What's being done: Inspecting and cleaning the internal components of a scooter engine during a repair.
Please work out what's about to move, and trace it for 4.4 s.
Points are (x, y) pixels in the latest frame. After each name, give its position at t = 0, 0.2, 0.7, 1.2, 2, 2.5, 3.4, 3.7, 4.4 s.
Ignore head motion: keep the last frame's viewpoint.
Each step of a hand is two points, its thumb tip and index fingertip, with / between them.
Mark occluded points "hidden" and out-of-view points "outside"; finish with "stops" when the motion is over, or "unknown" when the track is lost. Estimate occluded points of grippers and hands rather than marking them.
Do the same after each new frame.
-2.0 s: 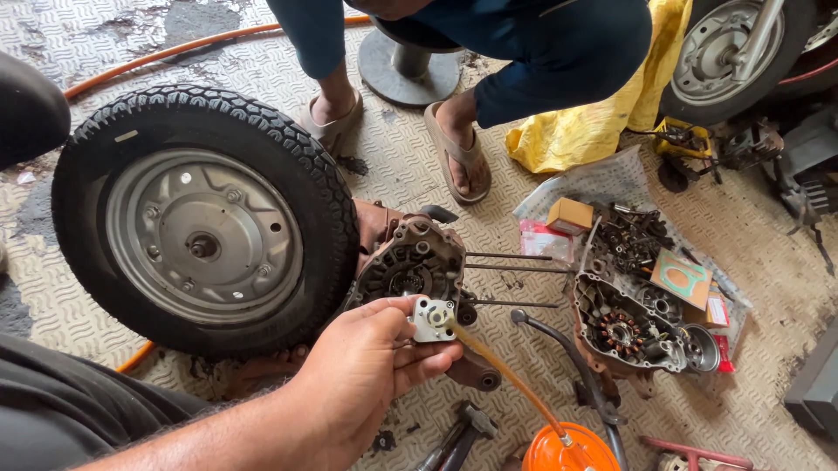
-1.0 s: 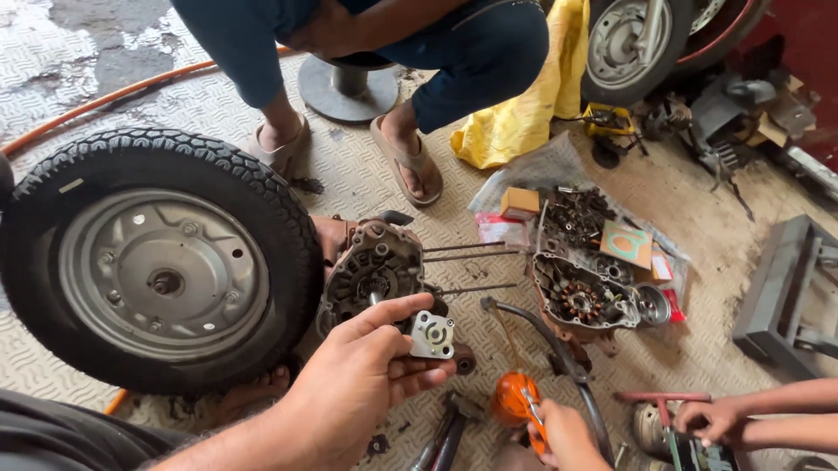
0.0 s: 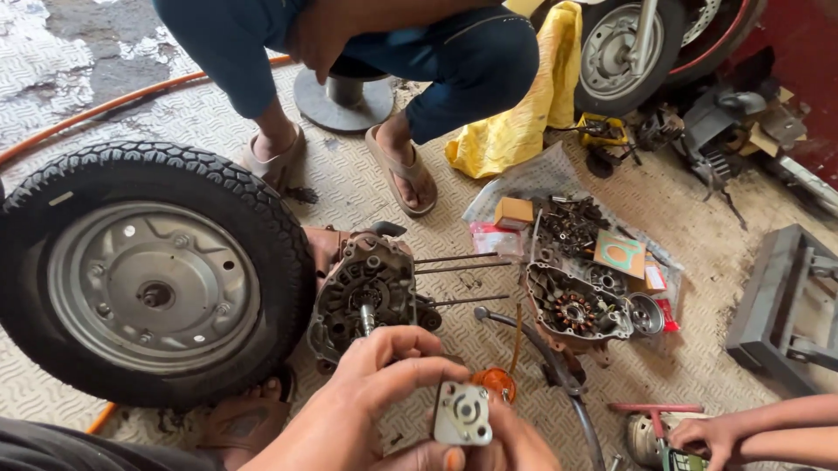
small square metal oil pump: (463, 413) (475, 437) (461, 448) (461, 450) (459, 445) (460, 446) (458, 448) (462, 448) (467, 459)
left hand: (452, 455)/(456, 380) (436, 454)/(469, 398) (421, 453)/(455, 407) (418, 453)/(456, 408) (421, 450)/(455, 399) (422, 452)/(458, 400) (417, 454)/(453, 409) (419, 454)/(456, 406) (425, 462)/(459, 423)
right hand: outside/(700, 451) (726, 469)/(691, 451) (712, 468)/(686, 450) (708, 459)/(679, 444) (714, 464)/(684, 453) (711, 461)/(685, 457) (693, 458)/(677, 459) (704, 462)/(680, 456) outside/(688, 459)

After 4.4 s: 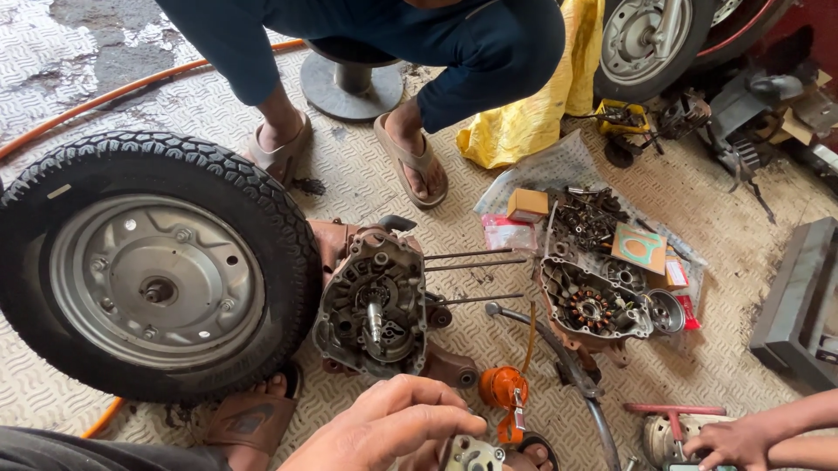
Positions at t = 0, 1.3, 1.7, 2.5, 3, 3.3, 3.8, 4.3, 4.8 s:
right hand: outside/(700, 463) outside/(681, 454) outside/(682, 454) outside/(692, 455) outside/(690, 459) outside/(696, 463) (718, 457)/(684, 442) outside/(706, 463) (748, 466)/(716, 458)

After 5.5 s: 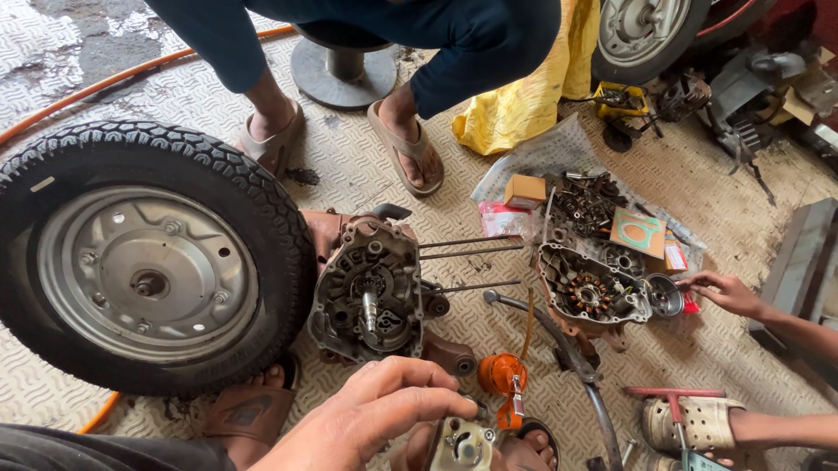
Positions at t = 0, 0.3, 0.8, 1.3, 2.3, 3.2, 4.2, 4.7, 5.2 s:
small square metal oil pump: (465, 446) (467, 446) (466, 444) (467, 442) (454, 420) (455, 427) (457, 420) (446, 410) (457, 424)
left hand: (418, 463)/(462, 412) (418, 463)/(462, 415) (415, 462)/(459, 413) (420, 464)/(463, 414) (427, 460)/(444, 383) (433, 465)/(448, 387) (447, 468)/(452, 381) (443, 455)/(434, 376) (449, 467)/(460, 379)
right hand: (691, 288)/(682, 278) (683, 294)/(672, 283) (771, 419)/(709, 361) (777, 388)/(747, 376) (473, 421)/(507, 379) (480, 419)/(526, 386) (478, 444)/(523, 387) (455, 447)/(465, 402) (455, 452)/(464, 402)

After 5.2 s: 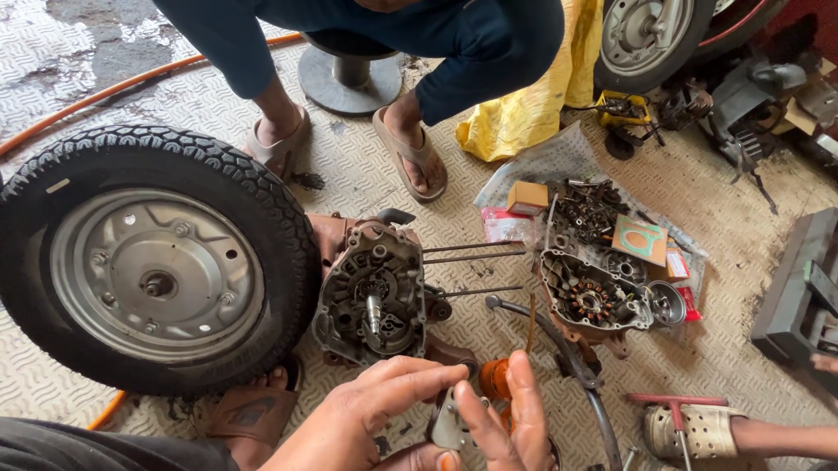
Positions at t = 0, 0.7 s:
right hand: (454, 450)/(463, 401) (496, 431)/(544, 386)

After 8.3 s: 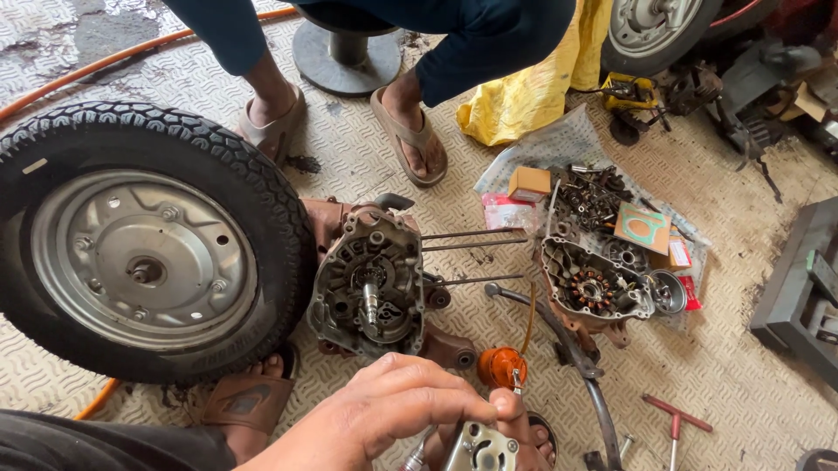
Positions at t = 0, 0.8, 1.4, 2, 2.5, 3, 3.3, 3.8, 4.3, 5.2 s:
small square metal oil pump: (483, 451) (478, 452) (475, 451) (462, 452) (460, 456) outside outside outside stops
left hand: outside/(490, 407) outside/(477, 417) outside/(472, 414) (426, 456)/(459, 407) outside/(470, 427) outside/(469, 452) outside/(476, 439) outside/(473, 436) outside/(476, 433) outside/(473, 420)

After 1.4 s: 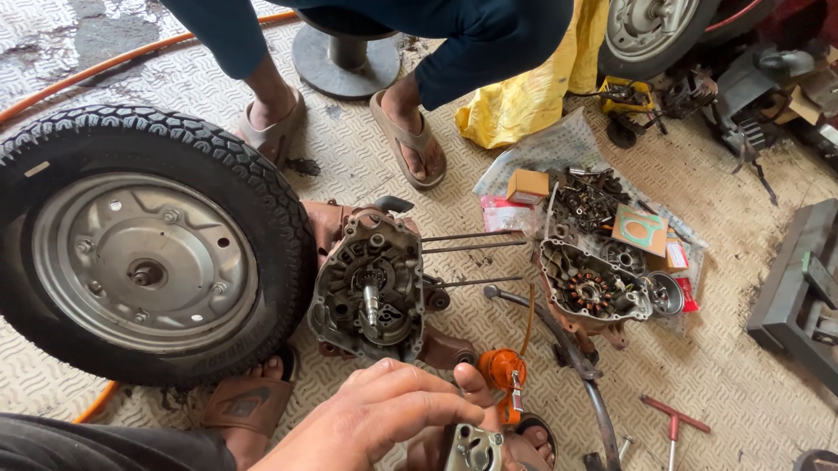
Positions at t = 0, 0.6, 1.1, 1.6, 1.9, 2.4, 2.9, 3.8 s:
small square metal oil pump: (475, 451) (462, 454) (461, 457) outside outside outside stops
left hand: outside/(472, 415) (427, 457)/(459, 409) outside/(470, 428) outside/(469, 452) outside/(476, 440) outside/(473, 436) outside/(476, 433) outside/(473, 421)

